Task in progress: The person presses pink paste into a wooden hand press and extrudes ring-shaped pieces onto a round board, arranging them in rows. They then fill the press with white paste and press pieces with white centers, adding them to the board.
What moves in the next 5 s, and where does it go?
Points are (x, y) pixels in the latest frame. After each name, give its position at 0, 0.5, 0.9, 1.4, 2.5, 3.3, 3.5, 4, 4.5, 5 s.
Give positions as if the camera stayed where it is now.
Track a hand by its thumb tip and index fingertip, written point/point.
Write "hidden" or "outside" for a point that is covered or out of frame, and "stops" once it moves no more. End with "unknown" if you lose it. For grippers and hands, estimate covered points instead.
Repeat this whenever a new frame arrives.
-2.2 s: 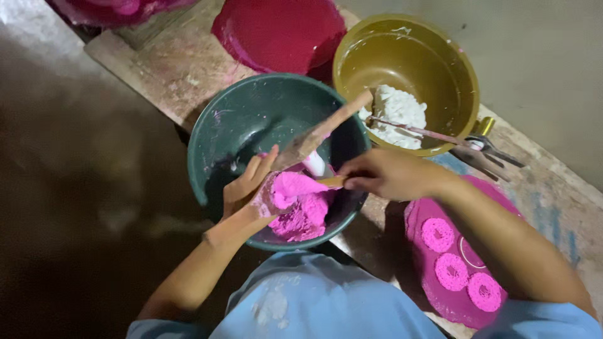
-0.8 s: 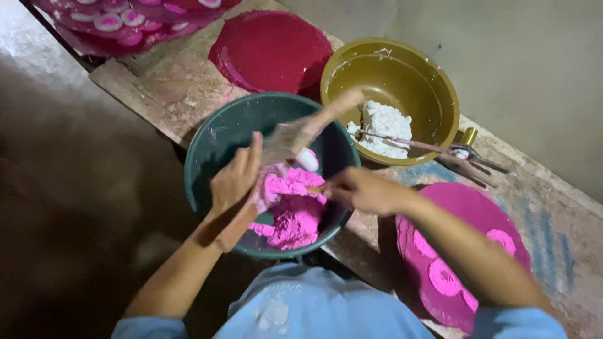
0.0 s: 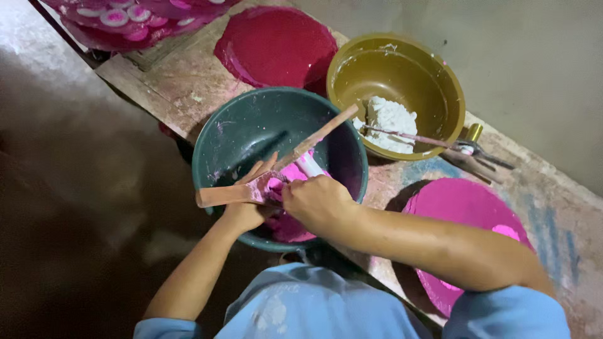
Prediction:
wooden hand press with pink paste: (269, 184) (239, 149) (242, 140) (406, 259) (561, 294) (531, 255) (525, 246) (539, 279) outside outside
wooden spatula with pink paste: (280, 189) (272, 169) (314, 193) (298, 217) stops
thin white ring mold: (475, 255) (475, 255) (475, 255) (475, 255) (475, 255) (475, 255) (475, 255) (475, 255) (476, 261) (445, 209)
round pink mesh board: (466, 245) (466, 245) (466, 245) (466, 245) (466, 245) (466, 245) (466, 245) (466, 245) (466, 245) (460, 258)
left hand: (282, 206)/(282, 163) (254, 161)/(216, 132) (250, 165)/(258, 159) (411, 276)/(403, 253) (516, 216)/(531, 213) (480, 189)/(492, 193) (485, 178)/(494, 182) (492, 203)/(514, 216) (477, 282)/(504, 236) (414, 205)/(416, 174)
right hand: (295, 202)/(294, 190) (285, 183)/(277, 163) (311, 192)/(299, 157) (479, 295)/(479, 261) outside/(551, 337) (561, 276)/(545, 306) (546, 267)/(532, 293) (578, 309)/(560, 335) outside outside

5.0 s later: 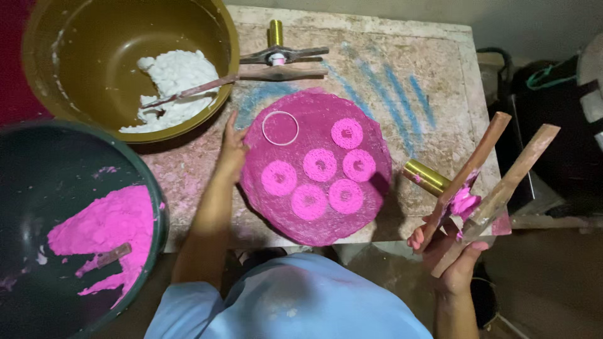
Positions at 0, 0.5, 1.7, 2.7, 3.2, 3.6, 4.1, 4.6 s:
wooden hand press with pink paste: (465, 201) (420, 179) (281, 170) (300, 157) (314, 140) (407, 181) (301, 261) outside
thin white ring mold: (280, 128) (277, 171) (277, 186) (277, 186) (285, 184) (289, 153) (297, 135) (297, 135)
left hand: (248, 144)/(231, 112) (271, 206)/(281, 185) (197, 131)/(216, 140) (228, 117)/(241, 127) (287, 203)/(270, 157) (290, 176)/(278, 119) (304, 275)/(316, 247) outside/(155, 326)
right hand: (492, 247)/(429, 217) (446, 219)/(390, 201) (304, 179)/(321, 197) (321, 168)/(335, 175) (348, 180)/(336, 174) (422, 226)/(395, 220) (344, 295)/(356, 240) outside/(205, 323)

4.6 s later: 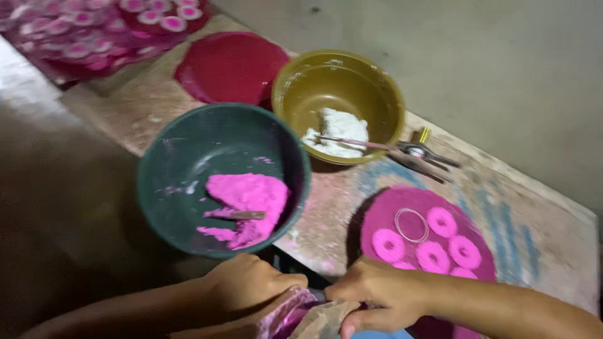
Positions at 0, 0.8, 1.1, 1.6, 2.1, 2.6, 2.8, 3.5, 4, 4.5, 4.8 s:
wooden hand press with pink paste: (301, 318) (167, 169) (153, 176) (160, 178) (166, 175) (203, 195) (185, 180) (185, 182) (174, 158) (185, 150) (158, 138)
wooden spatula with pink paste: (242, 216) (242, 216) (227, 202) (236, 206) (250, 211) (202, 194) (206, 173) (191, 175) (178, 153) (215, 165) (225, 205)
left hand: (291, 307)/(292, 293) (182, 188)/(183, 191) (177, 184)/(166, 174) (180, 181)/(164, 168) (180, 179)/(162, 157) (214, 208)/(215, 185) (198, 197)/(192, 176) (194, 191)/(188, 162) (187, 168)/(164, 142) (191, 157)/(180, 141) (170, 152)/(165, 147)
right hand: outside/(351, 313) (239, 181)/(239, 173) (234, 206)/(238, 206) (264, 227)/(261, 222) (265, 214)/(253, 210) (216, 204)/(204, 191) (243, 180)/(239, 170) (237, 185)/(230, 172) (216, 175)/(203, 152) (227, 177)/(219, 157) (251, 213)/(234, 196)

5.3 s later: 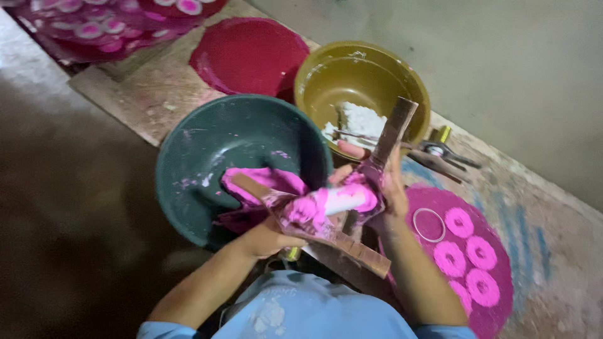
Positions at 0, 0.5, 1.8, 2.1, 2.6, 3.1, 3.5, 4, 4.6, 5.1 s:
wooden hand press with pink paste: (330, 205) (395, 296) (529, 316) (525, 317) (457, 291) (433, 244) (445, 249) (433, 258) (541, 317) (549, 325)
thin white ring mold: (429, 224) (429, 224) (429, 224) (404, 260) (421, 259) (421, 259) (421, 259) (421, 259) (418, 259) (396, 226)
round pink mesh board: (447, 256) (447, 256) (433, 269) stops
left hand: (308, 243)/(318, 222) (379, 302)/(381, 285) (383, 276)/(382, 236) (388, 268)/(397, 236) (414, 208)/(460, 209) (381, 183)/(393, 188) (398, 187)/(409, 190) (388, 192)/(399, 196) (399, 280)/(424, 237) (380, 246)/(399, 199)
right hand: (390, 180)/(369, 132) (438, 331)/(465, 302) outside/(492, 334) outside/(488, 336) (488, 330)/outside (458, 267)/(450, 302) (467, 273)/(463, 302) (457, 279)/(449, 310) outside outside

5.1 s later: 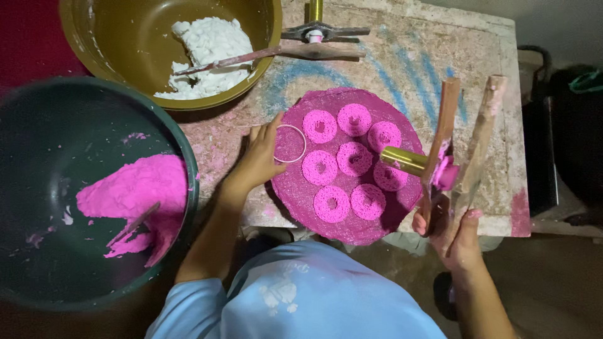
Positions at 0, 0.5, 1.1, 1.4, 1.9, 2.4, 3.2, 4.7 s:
wooden hand press with pink paste: (449, 169) (332, 155) (302, 127) (303, 113) (312, 118) (383, 74) (441, 136) (444, 138)
wooden hand press with dark handle and white paste: (316, 39) (316, 39) (316, 39) (316, 39) (316, 39) (316, 39) (316, 39) (361, 189)
thin white ring mold: (287, 143) (285, 142) (285, 142) (285, 142) (285, 142) (290, 142) (248, 177) (246, 177)
left hand: (288, 168)/(280, 110) (237, 101)/(289, 83) (214, 90)/(234, 98) (217, 71)/(236, 82) (232, 76)/(245, 88) (295, 163)/(280, 109) (261, 191)/(230, 163) (279, 123)/(298, 141)
right hand: (485, 214)/(427, 198) (364, 165)/(350, 189) (320, 130)/(337, 153) (321, 122)/(336, 131) (329, 124)/(340, 135) (417, 117)/(399, 133) (423, 117)/(464, 95) (387, 208)/(390, 225)

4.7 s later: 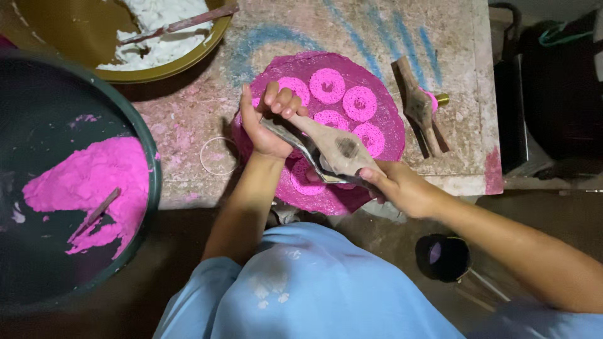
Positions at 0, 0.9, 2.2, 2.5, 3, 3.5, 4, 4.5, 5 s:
wooden hand press with dark handle and white paste: (337, 155) (322, 110) (271, 76) (305, 63) (310, 66) (344, 95) (352, 102) (355, 94) (355, 78)
left hand: (244, 86)/(266, 105) (220, 41)/(249, 63) (144, 8)/(187, 26) outside (223, 3)/(250, 23) (262, 29)/(286, 46) (283, 45)/(302, 62) (307, 74)/(326, 91) (332, 125)/(339, 80)
right hand: (363, 171)/(368, 188) (345, 128)/(352, 136) (287, 87)/(291, 88) (336, 70)/(340, 98) (331, 71)/(334, 77) (374, 102)/(369, 114) (377, 114)/(382, 119) (387, 112)/(387, 126) (384, 124)/(385, 112)

